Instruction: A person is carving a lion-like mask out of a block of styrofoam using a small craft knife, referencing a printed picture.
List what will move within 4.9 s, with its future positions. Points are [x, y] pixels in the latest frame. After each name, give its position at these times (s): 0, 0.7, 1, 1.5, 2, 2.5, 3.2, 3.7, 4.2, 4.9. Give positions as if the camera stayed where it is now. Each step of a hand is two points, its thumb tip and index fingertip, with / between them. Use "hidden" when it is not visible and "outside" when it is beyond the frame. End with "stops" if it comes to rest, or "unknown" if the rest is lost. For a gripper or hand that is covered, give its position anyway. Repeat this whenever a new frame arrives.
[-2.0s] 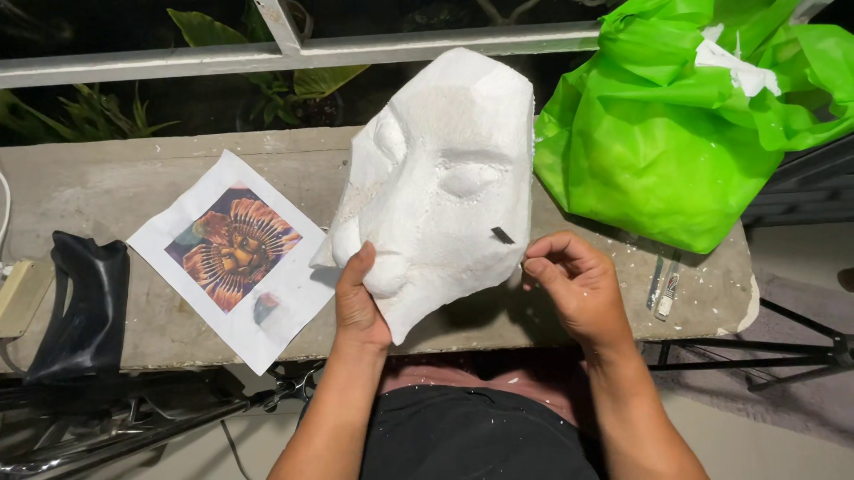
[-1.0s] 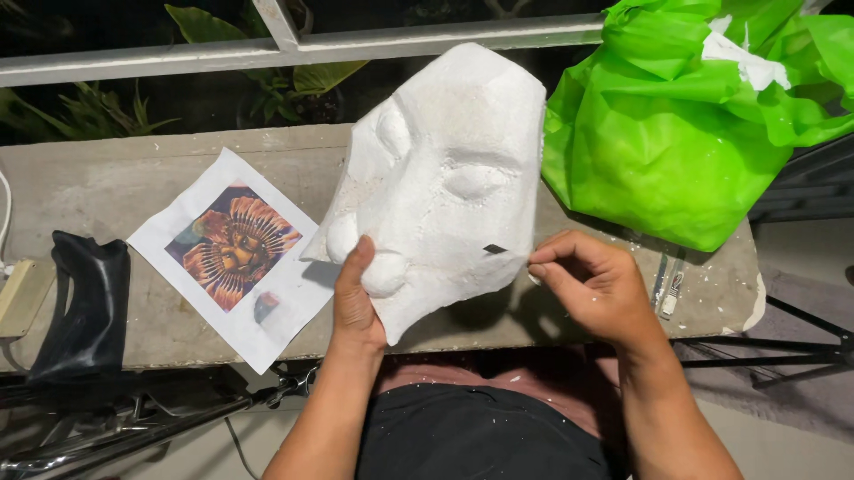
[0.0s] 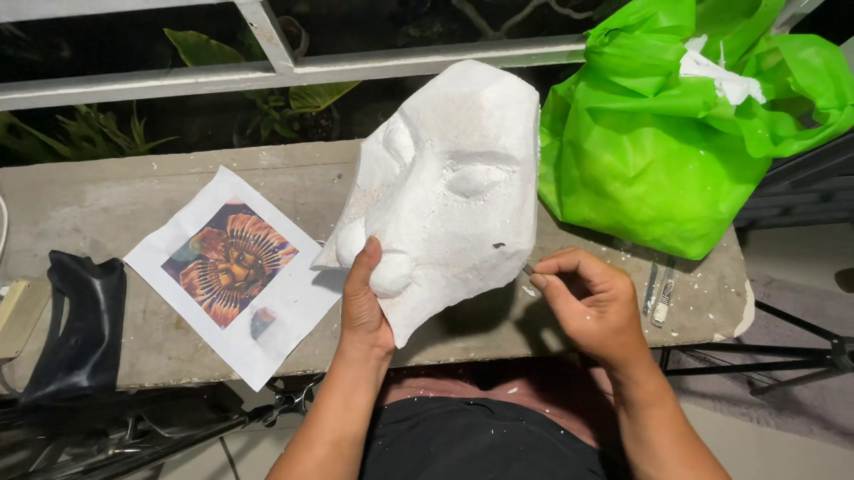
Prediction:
white styrofoam lion mask: [438, 200] [443, 203] [443, 202] [442, 201] [384, 187] [414, 232] [427, 242] [426, 242] [420, 267] [415, 255]
thin craft knife blade: [519, 261] [506, 261] [508, 261] [506, 260] [558, 225] [514, 223] [548, 224] [537, 234] [514, 242] [507, 237]
left hand: [376, 236]/[397, 225] [381, 236]/[397, 227] [383, 232]/[397, 225] [382, 233]/[397, 226] [341, 255]/[362, 240] [433, 320]/[434, 296] [333, 298]/[350, 297] [311, 297]/[324, 282] outside outside
right hand: [538, 278]/[536, 272] [531, 273]/[528, 274] [533, 277]/[530, 275] [525, 274]/[524, 274] [566, 251]/[564, 243] [514, 246]/[512, 241] [532, 246]/[532, 244] [523, 251]/[522, 252] [507, 265]/[511, 260] [503, 259]/[506, 255]

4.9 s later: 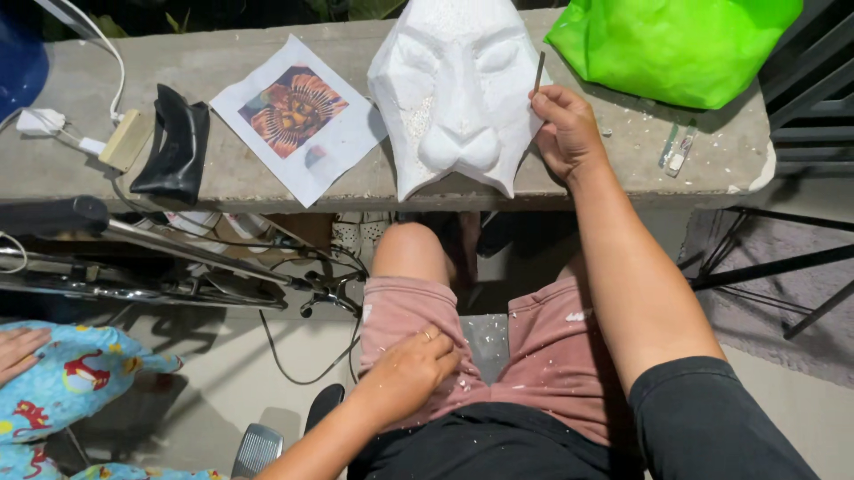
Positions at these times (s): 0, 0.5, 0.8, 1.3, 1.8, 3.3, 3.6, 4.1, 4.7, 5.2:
white styrofoam lion mask: [454, 93] [456, 99] [459, 103] [460, 101] [459, 95] [485, 43] [504, 96] [468, 85] [466, 124] [463, 134]
left hand: [462, 382]/[463, 353] [500, 393]/[502, 389] [522, 419]/[523, 415] [458, 367]/[490, 342] [480, 270]/[496, 262] outside outside outside [496, 63]/[475, 27] [496, 50]/[465, 41]
right hand: [533, 99]/[536, 94] [533, 104]/[536, 97] [537, 106]/[541, 102] [536, 106]/[540, 102] [535, 103]/[538, 101] [554, 106]/[552, 105] [552, 104]/[551, 97] [540, 82]/[541, 77] [537, 78]/[538, 71] [559, 88]/[558, 81]

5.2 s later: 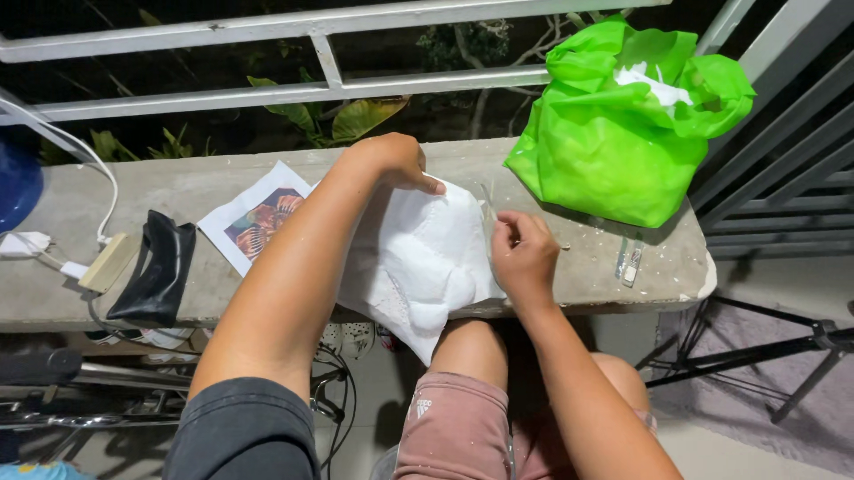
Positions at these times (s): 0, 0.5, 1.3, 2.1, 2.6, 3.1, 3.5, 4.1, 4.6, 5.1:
white styrofoam lion mask: [420, 260] [390, 228] [434, 208] [450, 268] [442, 289] [450, 298] [454, 294] [447, 304] [450, 309] [456, 313]
thin craft knife blade: [488, 204] [505, 161] [484, 169] [569, 162] [422, 217] [436, 232] [484, 203] [444, 238] [441, 241] [450, 238]
left hand: [444, 193]/[419, 182] [429, 153]/[388, 140] [407, 179]/[394, 182] [404, 240]/[403, 229] [429, 247]/[425, 234] [440, 250]/[440, 241] [426, 250]/[428, 240] [442, 264]/[437, 255] [444, 270]/[438, 260] [458, 274]/[444, 260]
right hand: [501, 223]/[499, 218] [514, 185]/[517, 172] [510, 198]/[503, 188] [585, 192]/[580, 175] [462, 232]/[445, 224] [477, 242]/[462, 237] [529, 220]/[510, 217] [488, 248]/[470, 247] [473, 255]/[465, 253] [483, 244]/[486, 254]

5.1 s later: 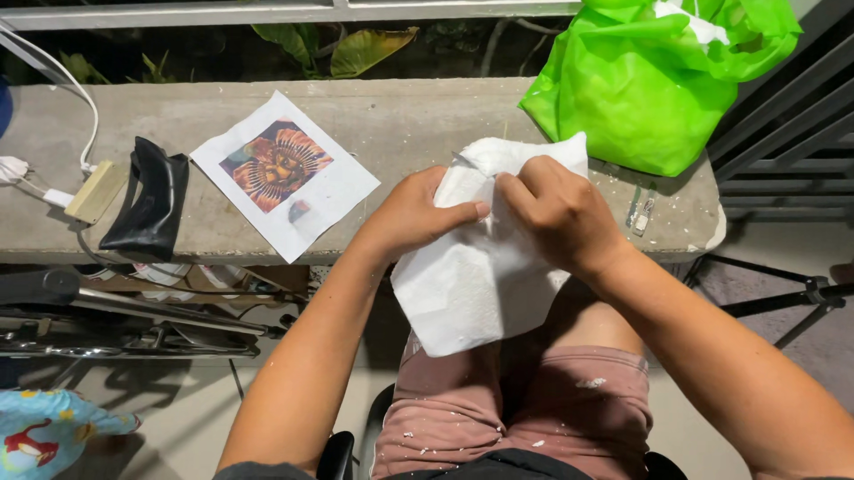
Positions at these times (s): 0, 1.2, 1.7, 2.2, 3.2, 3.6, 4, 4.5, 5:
white styrofoam lion mask: [480, 249] [482, 250] [492, 255] [499, 261] [513, 266] [511, 267] [513, 277] [526, 276] [532, 277]
thin craft knife blade: [480, 169] [496, 172] [509, 178] [524, 180] [543, 183] [551, 185] hidden hidden hidden
left hand: [487, 208]/[469, 195] [496, 201]/[475, 198] [511, 207]/[488, 198] [512, 211]/[489, 198] [520, 216]/[498, 193] [519, 220]/[502, 199] [517, 222]/[500, 200] [515, 224]/[512, 169] [528, 233]/[532, 174]
right hand: [516, 177]/[517, 188] [525, 185]/[533, 201] [540, 183]/[542, 198] [554, 191]/[555, 202] [565, 187]/[573, 202] [575, 198]/[583, 208] [562, 191]/[574, 203] [567, 191]/[581, 205] [584, 199]/[594, 214]

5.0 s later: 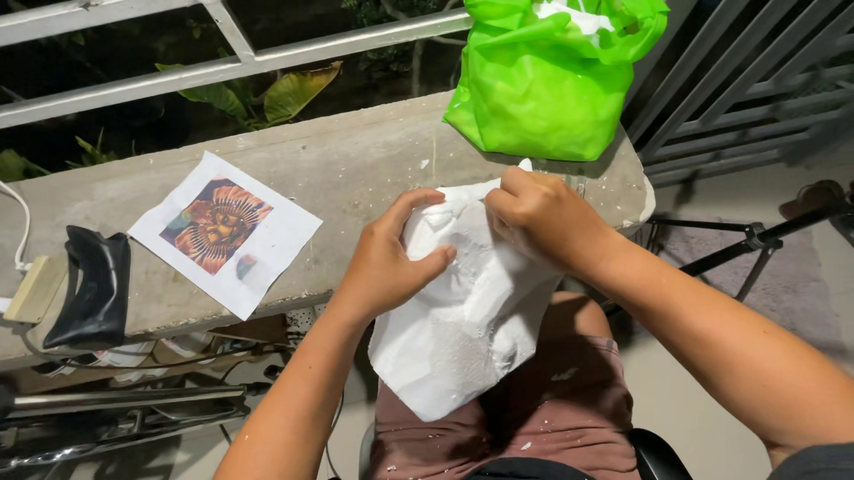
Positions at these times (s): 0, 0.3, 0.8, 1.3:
white styrofoam lion mask: [460, 293] [452, 288] [448, 298] [450, 310]
thin craft knife blade: hidden [487, 196] [491, 203] [502, 205]
left hand: [447, 252]/[440, 195] [437, 246]/[426, 188] [429, 256]/[421, 197] [420, 261]/[416, 203]
right hand: [503, 205]/[512, 218] [512, 199]/[524, 214] [516, 201]/[525, 217] [533, 206]/[541, 213]

